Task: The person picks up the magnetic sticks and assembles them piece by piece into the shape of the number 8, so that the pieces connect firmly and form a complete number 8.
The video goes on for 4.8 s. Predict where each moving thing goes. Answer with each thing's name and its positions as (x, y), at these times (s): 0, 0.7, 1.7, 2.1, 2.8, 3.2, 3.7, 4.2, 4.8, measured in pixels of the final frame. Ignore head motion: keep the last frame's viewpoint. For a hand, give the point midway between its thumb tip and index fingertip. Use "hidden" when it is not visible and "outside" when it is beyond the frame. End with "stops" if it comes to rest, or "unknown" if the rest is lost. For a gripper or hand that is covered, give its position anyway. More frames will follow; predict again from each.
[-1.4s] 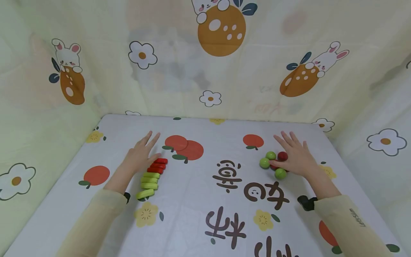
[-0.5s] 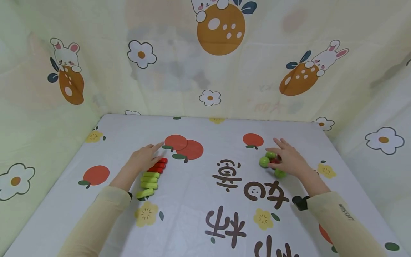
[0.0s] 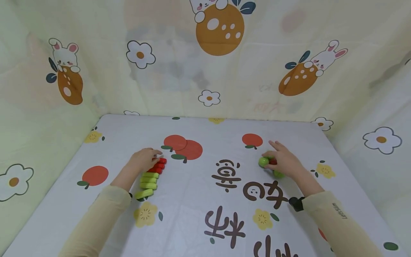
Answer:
red magnetic stick: (161, 161) (162, 161) (168, 158) (172, 159) (185, 159) (190, 158) (200, 157) (206, 154) (208, 154)
green magnetic ball: (263, 162) (262, 162) (255, 161) (249, 160) (245, 159) (238, 157) (230, 156) (224, 155) (218, 154)
left hand: (169, 157) (168, 159) (174, 157) (179, 158) (191, 158) (193, 158) (202, 157) (209, 154) (211, 152)
right hand: (269, 161) (268, 160) (260, 160) (254, 159) (250, 157) (244, 156) (235, 154) (230, 154) (224, 153)

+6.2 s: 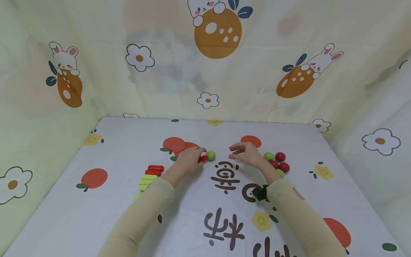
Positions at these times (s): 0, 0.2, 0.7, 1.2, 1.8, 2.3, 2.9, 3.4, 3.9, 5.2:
red magnetic stick: (202, 158) (200, 159) (195, 159) (194, 163) (200, 164) (205, 162) (208, 156) stops
green magnetic ball: (211, 156) (206, 155) (200, 155) (200, 155) (199, 153) stops
green magnetic ball: (268, 157) (268, 157) (268, 157) (268, 157) (268, 157) (267, 157) (265, 156) (261, 156) (253, 156) (226, 156)
right hand: (236, 152) (240, 151) (250, 149) (267, 147) (274, 149) (272, 151) (270, 153) (266, 153) (258, 153) (232, 155)

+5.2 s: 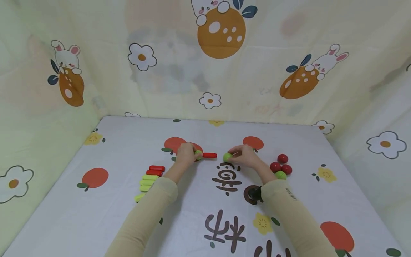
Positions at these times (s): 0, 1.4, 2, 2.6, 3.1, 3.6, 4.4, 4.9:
red magnetic stick: (157, 168) (157, 168) (157, 168) (157, 168) (157, 168) (159, 169) (159, 167) (164, 163)
left hand: (207, 155) (208, 155) (211, 154) (200, 149) (171, 158) (168, 164) (166, 165) (172, 162)

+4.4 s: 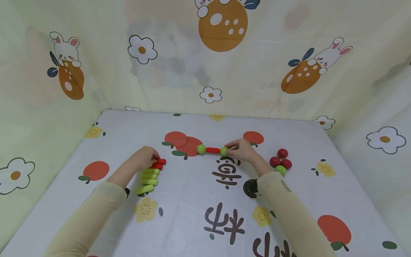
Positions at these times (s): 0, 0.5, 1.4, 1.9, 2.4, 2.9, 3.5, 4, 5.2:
red magnetic stick: (160, 161) (165, 157) (186, 165) (194, 164) (201, 162) (201, 160) stops
left hand: (166, 159) (173, 156) (194, 164) (201, 164) (206, 163) (208, 160) (207, 160) (207, 159) (185, 151)

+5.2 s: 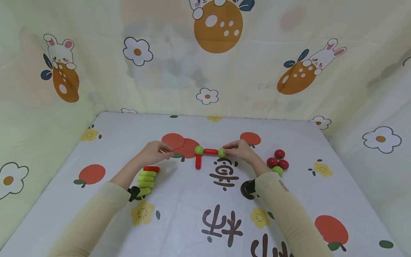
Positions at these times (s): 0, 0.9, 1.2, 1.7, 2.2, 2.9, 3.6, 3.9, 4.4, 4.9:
red magnetic stick: (152, 168) (153, 168) (153, 169) (157, 166) (170, 169) (189, 174) (209, 175) (214, 174) (221, 169) (223, 165)
left hand: (181, 153) (161, 167) (162, 167) (165, 165) (178, 168) (197, 172) (216, 175) (222, 173) (228, 167) (229, 164)

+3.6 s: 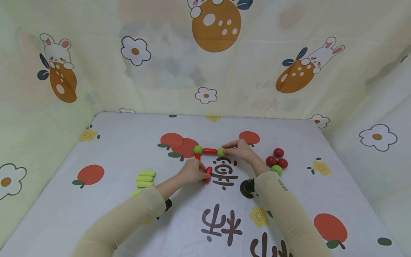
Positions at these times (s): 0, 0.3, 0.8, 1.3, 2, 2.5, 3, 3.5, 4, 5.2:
red magnetic stick: (208, 174) (213, 173) (220, 168) (222, 164) stops
left hand: (215, 174) (221, 172) (227, 166) (228, 163) (228, 164) (220, 154) (208, 147) stops
right hand: (229, 148) (228, 148) (228, 148) (228, 148) (228, 148) (228, 148) (228, 148) (229, 148) (230, 148) (271, 141)

